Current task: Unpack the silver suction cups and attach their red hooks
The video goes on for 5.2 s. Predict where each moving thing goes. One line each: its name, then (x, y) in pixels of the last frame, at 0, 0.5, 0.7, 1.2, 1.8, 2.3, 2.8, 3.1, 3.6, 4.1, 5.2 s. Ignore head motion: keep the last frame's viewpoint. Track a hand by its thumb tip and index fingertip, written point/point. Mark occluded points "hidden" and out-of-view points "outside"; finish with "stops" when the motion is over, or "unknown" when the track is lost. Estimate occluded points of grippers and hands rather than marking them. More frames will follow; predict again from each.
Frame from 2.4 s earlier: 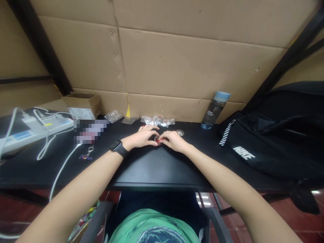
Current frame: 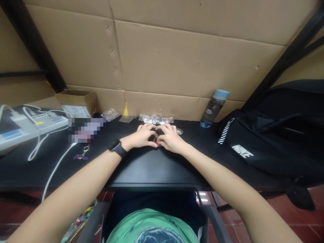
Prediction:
silver suction cup: (156, 140) (155, 140) (156, 138) (158, 137) (157, 138) (156, 138) (157, 137) (159, 136) (163, 135) (162, 135) (159, 141)
red hook: (158, 144) (159, 141) (159, 141) (160, 138) (159, 140) (158, 140) (159, 140) (159, 138) (160, 137) (160, 135) hidden
left hand: (158, 147)/(157, 140) (158, 146)/(157, 138) (159, 145)/(158, 138) (160, 143)/(158, 136) (159, 144)/(158, 136) (158, 143)/(158, 136) (159, 143)/(158, 137) (160, 142)/(158, 134) (159, 141)/(158, 134) (159, 136)/(159, 137) (160, 136)/(160, 137)
right hand: (158, 142)/(159, 143) (158, 142)/(158, 143) (158, 141)/(159, 142) (161, 140)/(159, 138) (158, 140)/(158, 140) (158, 140)/(158, 139) (159, 141)/(158, 139) (160, 146)/(156, 132) (160, 144)/(159, 133) (159, 144)/(160, 133) (157, 145)/(158, 140)

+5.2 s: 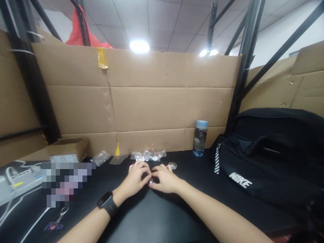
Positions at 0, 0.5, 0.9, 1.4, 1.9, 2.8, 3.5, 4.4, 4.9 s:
silver suction cup: (151, 182) (151, 180) (153, 180) (157, 171) stops
silver suction cup: (172, 165) (172, 165) (172, 165) (171, 165) (172, 165) (172, 164) (173, 164) (159, 174) (156, 178)
red hook: hidden (151, 177) (153, 177) (157, 168) (158, 168) (158, 168) (158, 168) (158, 168) hidden
left hand: (151, 176)/(151, 177) (145, 185)/(147, 176) (148, 192)/(153, 186) (153, 185)/(158, 173) (144, 172)/(145, 165) (134, 172)/(138, 168) (137, 177)/(142, 170) (133, 174)/(137, 175) (136, 174)/(137, 176)
right hand: (149, 188)/(149, 181) (174, 169)/(171, 160) (172, 169)/(169, 163) (173, 169)/(170, 164) (174, 169)/(171, 161) (173, 165)/(171, 159) (174, 165)/(169, 158) (158, 175)/(157, 170) (156, 178)/(154, 174)

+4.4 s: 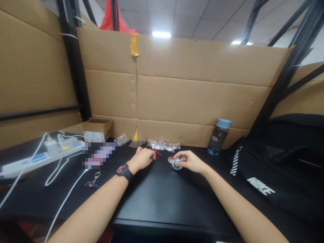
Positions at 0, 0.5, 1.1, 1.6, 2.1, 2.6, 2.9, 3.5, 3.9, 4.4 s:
silver suction cup: (177, 164) (173, 166) (170, 169) (170, 171) (169, 170) (169, 170) (169, 171) (170, 171) stops
red hook: hidden hidden (162, 158) (165, 164) (167, 163) (171, 163) (173, 166) (171, 170) (171, 168) (170, 170)
left hand: (150, 159)/(154, 160) (153, 159)/(153, 162) (162, 159)/(162, 158) (165, 164)/(166, 160) (167, 165)/(166, 155) (168, 174)/(167, 164) (168, 177)/(168, 166) (171, 177)/(169, 168) stops
right hand: (176, 165)/(174, 160) (173, 167)/(170, 163) (173, 172)/(171, 170) (176, 170)/(172, 170) (170, 166)/(167, 161) (173, 165)/(169, 164) (172, 169)/(172, 168) (172, 171)/(171, 170) (171, 170)/(169, 167) (170, 170)/(168, 167)

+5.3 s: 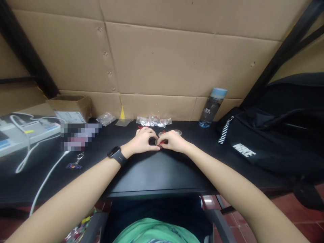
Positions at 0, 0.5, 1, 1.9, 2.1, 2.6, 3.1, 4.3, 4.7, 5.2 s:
red hook: (160, 144) (161, 143) (161, 143) (160, 141) (160, 143) (160, 144) (159, 143) (159, 141) (157, 139) (156, 137)
left hand: (161, 149)/(158, 142) (160, 150)/(158, 142) (160, 149)/(158, 142) (161, 148)/(157, 141) (161, 147)/(157, 142) (161, 147)/(157, 141) (160, 147)/(157, 140) (159, 143)/(158, 137) (157, 139)/(156, 140) (154, 138)/(154, 139)
right hand: (160, 146)/(158, 146) (160, 146)/(159, 146) (161, 145)/(158, 145) (160, 143)/(159, 142) (161, 143)/(159, 144) (160, 144)/(158, 145) (162, 142)/(158, 143) (159, 147)/(153, 134) (159, 146)/(155, 133) (159, 144)/(157, 133)

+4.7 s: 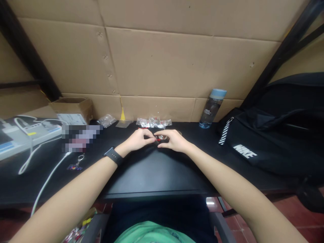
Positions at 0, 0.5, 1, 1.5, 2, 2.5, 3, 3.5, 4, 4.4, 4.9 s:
silver suction cup: hidden (164, 136) (163, 136) (162, 136) (162, 136) (162, 136) (161, 137) (162, 127) (157, 131) (157, 133) (156, 133)
silver suction cup: (159, 139) (159, 138) (154, 142) (153, 143) (152, 142) (153, 143) (152, 143) (150, 126) (154, 131) (156, 133) (155, 134)
red hook: hidden hidden (164, 135) (164, 133) (164, 134) (163, 134) (163, 134) (164, 126) (159, 130) (160, 136) (161, 135)
red hook: (157, 140) (156, 138) (153, 139) (152, 141) (152, 140) (153, 140) (151, 140) (151, 130) (152, 132) (154, 132) (156, 132)
left hand: (156, 140)/(156, 142) (154, 139)/(154, 141) (153, 138)/(153, 139) (153, 142)/(153, 139) (146, 140)/(146, 135) (151, 139)/(156, 134) (152, 140)/(152, 142) (152, 129)/(152, 132) (156, 130)/(156, 134) (155, 132)/(155, 135) (155, 133)/(155, 136)
right hand: (159, 147)/(154, 135) (159, 145)/(157, 134) (160, 139)/(165, 137) (167, 133)/(175, 136) (164, 135)/(168, 138) (166, 135)/(161, 133) (163, 136)/(163, 135) (165, 127)/(164, 127) (159, 132)/(159, 132) (158, 134)/(156, 127) (157, 140)/(155, 128)

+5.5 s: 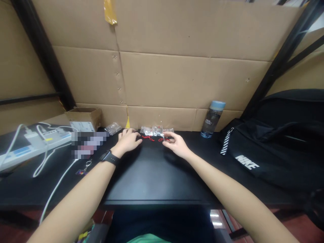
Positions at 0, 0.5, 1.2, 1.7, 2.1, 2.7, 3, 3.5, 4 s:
silver suction cup: (164, 138) (167, 136) (174, 138) (179, 150) (172, 147) (169, 140) (169, 138) (172, 138) (172, 139)
silver suction cup: (163, 138) (166, 136) (174, 140) (179, 151) (171, 148) (169, 141) (170, 139) (172, 140) (173, 141)
red hook: (167, 140) (169, 138) (170, 143) (178, 156) (170, 151) (165, 141) (166, 140) (168, 139) (169, 140)
red hook: (160, 140) (169, 148) (182, 159) (183, 160) (173, 152) (165, 152) (165, 151) (152, 148) hidden
empty clear plastic bag: (129, 132) (130, 131) (162, 149) (155, 157) (154, 159) stops
left hand: (144, 138)/(141, 137) (141, 135)/(141, 137) (159, 158)/(164, 152) (155, 160)/(153, 162) (157, 145)/(158, 148) (153, 146)/(165, 149) (152, 150)/(165, 152) (145, 147)/(155, 148) (144, 142)/(147, 144)
right hand: (164, 143)/(163, 134) (166, 140)/(165, 132) (173, 144)/(169, 136) (184, 154)/(175, 149) (176, 150)/(169, 143) (170, 141)/(166, 135) (171, 139)/(168, 133) stops

